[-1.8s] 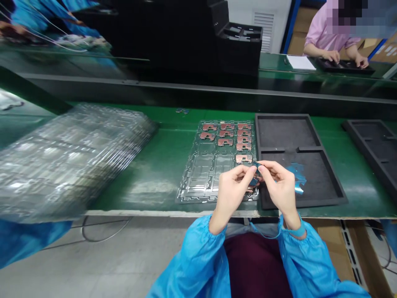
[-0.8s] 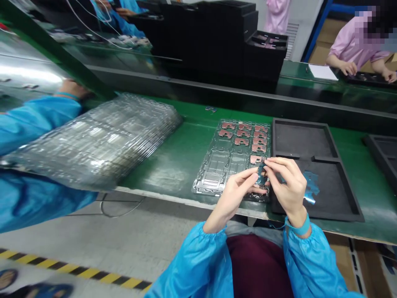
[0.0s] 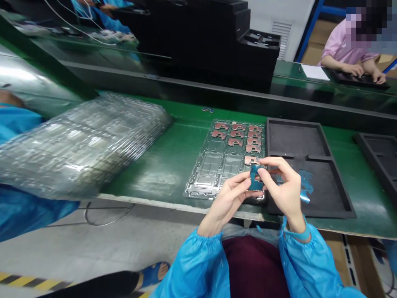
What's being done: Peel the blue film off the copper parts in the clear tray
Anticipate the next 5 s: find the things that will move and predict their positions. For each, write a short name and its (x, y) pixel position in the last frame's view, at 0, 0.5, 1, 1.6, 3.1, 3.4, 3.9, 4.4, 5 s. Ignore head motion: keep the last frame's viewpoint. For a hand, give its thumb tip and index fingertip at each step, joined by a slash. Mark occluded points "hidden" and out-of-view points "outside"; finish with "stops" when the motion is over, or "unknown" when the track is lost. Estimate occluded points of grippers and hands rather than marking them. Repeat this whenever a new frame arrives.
copper part: (256, 178) (250, 169) (252, 168) (256, 175) (250, 168) (246, 163) (248, 173) (254, 170) (233, 143)
blue film: (256, 178) (249, 168) (251, 166) (255, 175) (257, 184) (275, 193) hidden hidden hidden
left hand: (255, 180)/(259, 175) (251, 171)/(250, 165) (251, 170)/(251, 164) (255, 179)/(256, 171) (247, 167)/(255, 166) (247, 161)/(252, 160) (253, 161)/(249, 164) (260, 173)/(258, 175) (236, 143)/(238, 145)
right hand: (260, 169)/(258, 163) (254, 160)/(250, 160) (257, 164)/(254, 154) (262, 176)/(257, 169) (262, 201)/(260, 204) (276, 199)/(276, 205) (303, 175)/(303, 169) (256, 171)/(252, 169) (283, 170)/(280, 164)

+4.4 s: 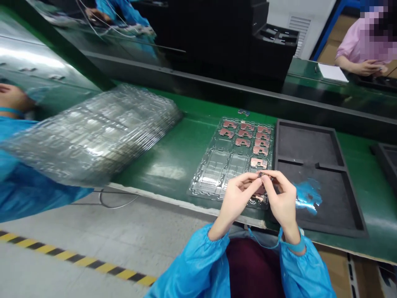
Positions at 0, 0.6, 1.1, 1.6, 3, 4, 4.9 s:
copper part: (261, 176) (241, 144) (244, 147) stops
copper part: (244, 112) (244, 112) (244, 112) (244, 112) (296, 190) (294, 194) (295, 194)
blue film: (244, 112) (244, 112) (244, 112) (244, 112) (296, 188) (294, 194) (294, 193)
left hand: (267, 180)/(264, 181) (243, 144)/(245, 146) (243, 145)/(245, 148) (251, 116)/(255, 111) (283, 185)/(282, 187) (284, 193)/(285, 185) (286, 192)/(285, 190)
right hand: (263, 177)/(259, 174) (291, 178)/(288, 170) (292, 178)/(286, 173) stops

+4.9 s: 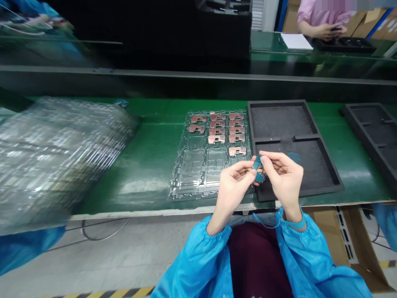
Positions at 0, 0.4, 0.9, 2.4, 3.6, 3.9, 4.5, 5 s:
copper part: (259, 169) (258, 168) (259, 169) (256, 170) (240, 164) (233, 158) (215, 159) (214, 160)
blue film: (258, 168) (258, 166) (259, 169) (256, 175) (248, 179) (275, 184) hidden hidden
left hand: (261, 170)/(261, 169) (257, 165)/(257, 170) (259, 166)/(261, 168) (256, 180)/(258, 168) (237, 166)/(243, 159) (232, 160)/(233, 148) (204, 166)/(218, 158) (200, 168)/(219, 160)
right hand: (261, 158)/(258, 154) (257, 162)/(255, 153) (261, 154)/(259, 154) (262, 177)/(253, 175) (265, 194)/(259, 202) (279, 185)/(278, 189) (306, 160)/(304, 154) (286, 163)/(282, 157)

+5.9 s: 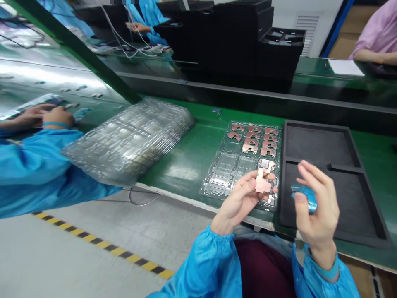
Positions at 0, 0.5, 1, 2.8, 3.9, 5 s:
copper part: (264, 176) (225, 140) (233, 142) stops
copper part: (216, 111) (216, 111) (216, 111) (236, 87) (302, 200) (294, 195)
blue film: (216, 111) (216, 111) (216, 111) (236, 87) (301, 199) (294, 194)
left hand: (260, 178)/(267, 175) (224, 140)/(224, 140) (232, 139)/(232, 144) (234, 109)/(232, 110) (298, 202)/(293, 197) (292, 200)/(290, 186)
right hand: (297, 192)/(300, 168) (324, 189)/(325, 175) (318, 189)/(317, 179) (320, 192)/(318, 184) (301, 174)/(299, 187) (294, 182)/(291, 175)

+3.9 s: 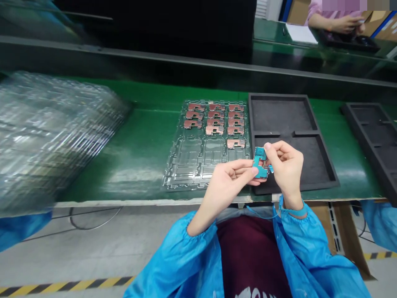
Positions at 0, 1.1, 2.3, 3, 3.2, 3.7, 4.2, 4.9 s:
copper part: (262, 163) (252, 160) (250, 160) (243, 156) (241, 156) (235, 149) (258, 157) (260, 158)
blue film: (261, 163) (252, 159) (249, 164) (245, 168) (245, 171) (278, 183) hidden hidden
left hand: (264, 169)/(261, 167) (260, 169)/(258, 158) (251, 167)/(254, 158) (240, 164)/(247, 156) (239, 163)/(246, 153) (240, 157)/(242, 145) (255, 166)/(259, 160) (257, 175)/(258, 167)
right hand: (264, 141)/(265, 156) (260, 152)/(256, 145) (260, 162)/(254, 159) (258, 183)/(250, 179) (260, 184)/(252, 185) (289, 181)/(288, 186) (288, 167)/(280, 157) (266, 175)/(255, 169)

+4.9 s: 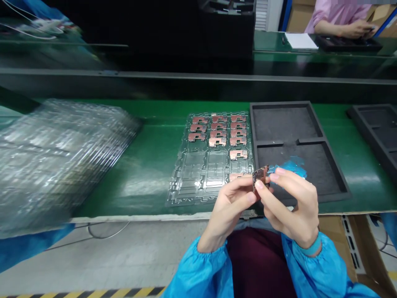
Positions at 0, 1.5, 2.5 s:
copper part: (261, 177) (251, 178) (247, 173)
left hand: (258, 194)/(259, 183) (245, 182)/(251, 171) (243, 178)/(248, 170)
right hand: (268, 192)/(256, 188) (256, 192)/(247, 173) (266, 205)/(252, 186)

